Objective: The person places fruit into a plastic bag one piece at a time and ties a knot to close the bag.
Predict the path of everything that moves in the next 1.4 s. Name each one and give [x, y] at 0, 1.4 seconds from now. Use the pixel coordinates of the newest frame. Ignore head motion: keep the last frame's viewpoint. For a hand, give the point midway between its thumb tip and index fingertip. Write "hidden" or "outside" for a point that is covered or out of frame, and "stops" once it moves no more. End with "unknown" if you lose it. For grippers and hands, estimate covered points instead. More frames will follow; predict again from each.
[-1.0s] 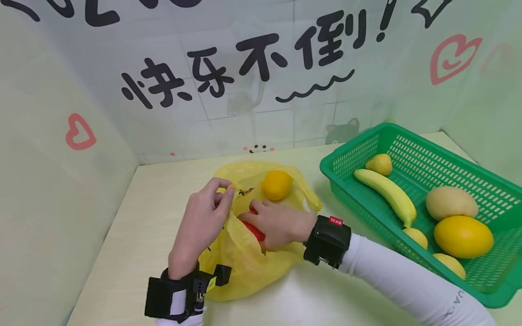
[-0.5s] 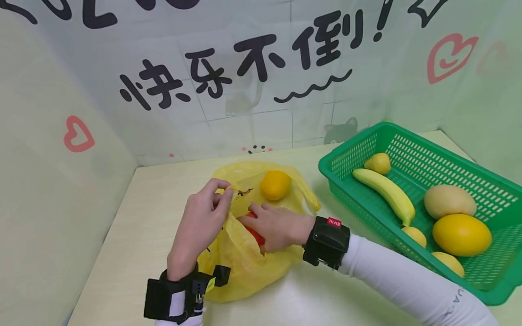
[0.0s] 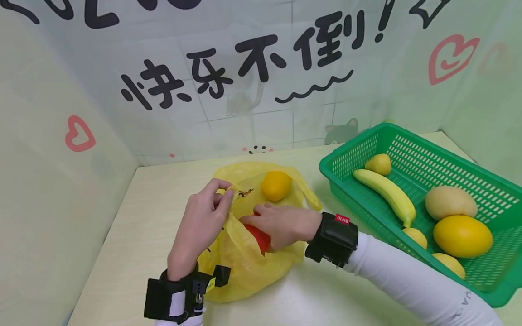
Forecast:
right hand: [250, 233] [331, 170]

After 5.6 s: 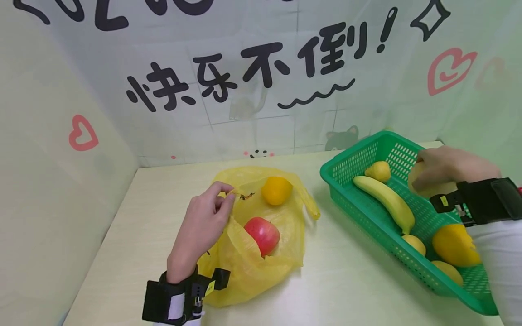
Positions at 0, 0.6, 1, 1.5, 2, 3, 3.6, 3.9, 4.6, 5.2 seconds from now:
large tan pear: hidden [392, 161] [359, 162] [323, 171] [294, 184] [263, 199] [251, 200] [246, 200] stops
left hand: [234, 195] [232, 194] [233, 195] [233, 194] [232, 193] [231, 191] [228, 190] [227, 190] [223, 190] [220, 189]

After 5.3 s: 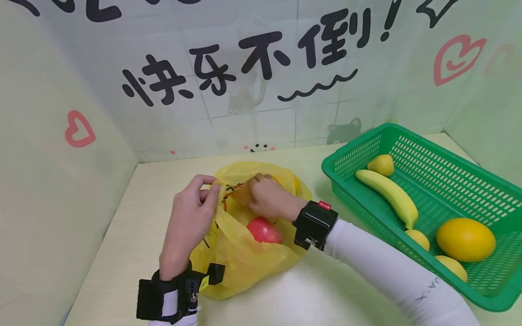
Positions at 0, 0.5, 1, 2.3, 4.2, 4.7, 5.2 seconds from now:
right hand: [246, 194] [262, 194] [320, 157] [414, 184] unknown

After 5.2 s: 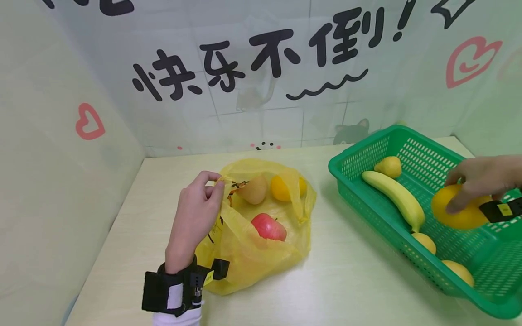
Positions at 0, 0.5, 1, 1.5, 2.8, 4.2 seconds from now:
large yellow-orange oval fruit: hidden [435, 176] [376, 159] [323, 171] [271, 197] [250, 199]

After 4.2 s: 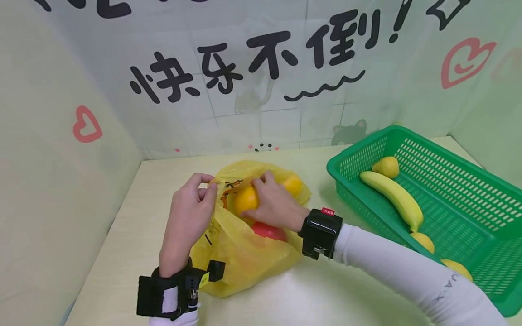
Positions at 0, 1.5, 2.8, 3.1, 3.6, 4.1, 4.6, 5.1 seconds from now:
right hand: [243, 199] [243, 202] [339, 153] [359, 158] [378, 168] [383, 182] [383, 188] [382, 192]

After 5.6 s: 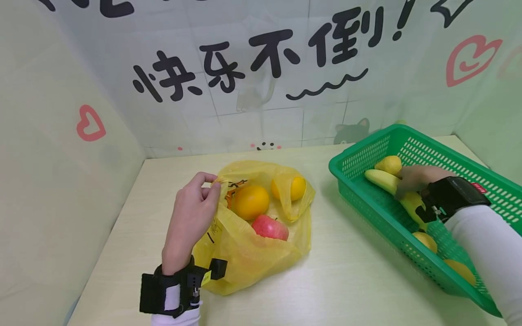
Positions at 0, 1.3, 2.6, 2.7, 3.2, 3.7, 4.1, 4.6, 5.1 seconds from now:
yellow banana: hidden [412, 168] [329, 180] [323, 182] [299, 195] [272, 205] [261, 207] [252, 204] [251, 206]

